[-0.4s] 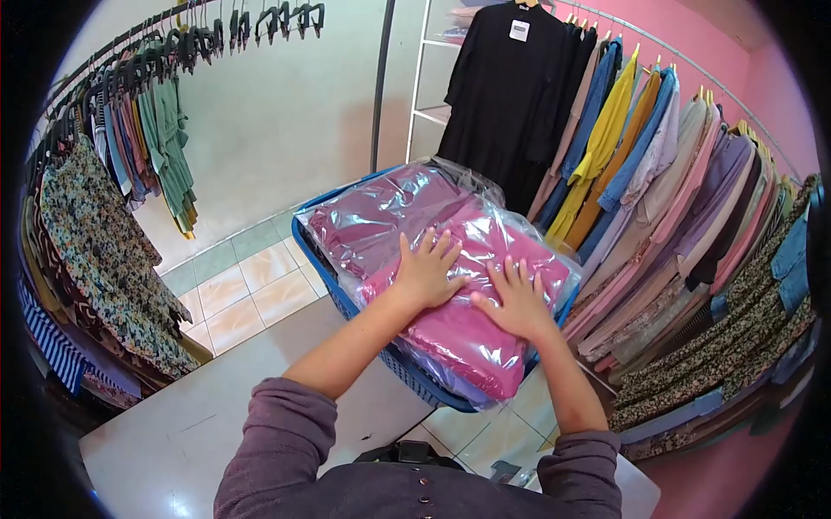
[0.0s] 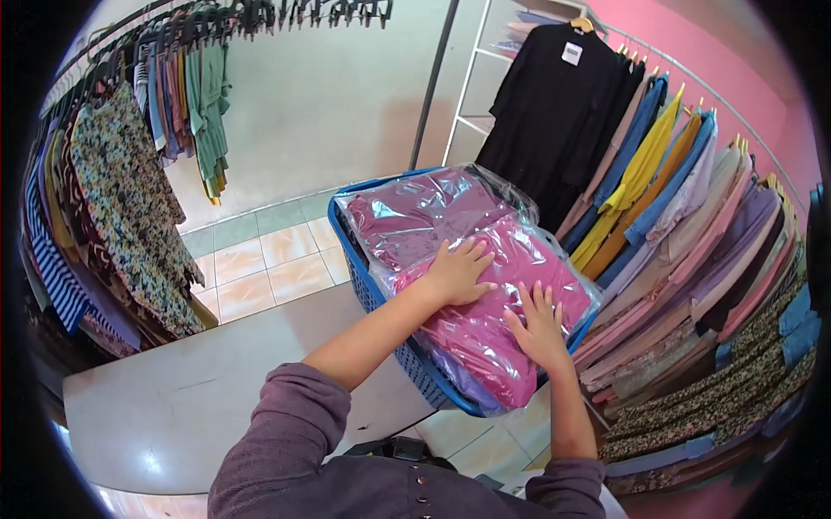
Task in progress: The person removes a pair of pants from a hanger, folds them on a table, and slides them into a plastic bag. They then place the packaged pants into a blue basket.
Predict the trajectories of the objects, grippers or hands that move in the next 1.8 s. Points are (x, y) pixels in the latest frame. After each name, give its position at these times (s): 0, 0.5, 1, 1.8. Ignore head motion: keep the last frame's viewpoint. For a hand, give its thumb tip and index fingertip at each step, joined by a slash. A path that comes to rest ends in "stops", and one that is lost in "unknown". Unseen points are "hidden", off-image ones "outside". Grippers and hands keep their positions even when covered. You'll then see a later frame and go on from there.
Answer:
left hand: (490, 287)/(490, 254) (458, 282)/(464, 257) (273, 448)/(273, 430) outside
right hand: (505, 318)/(524, 286) (467, 396)/(473, 341) (391, 451)/(403, 423) (241, 488)/(241, 475)

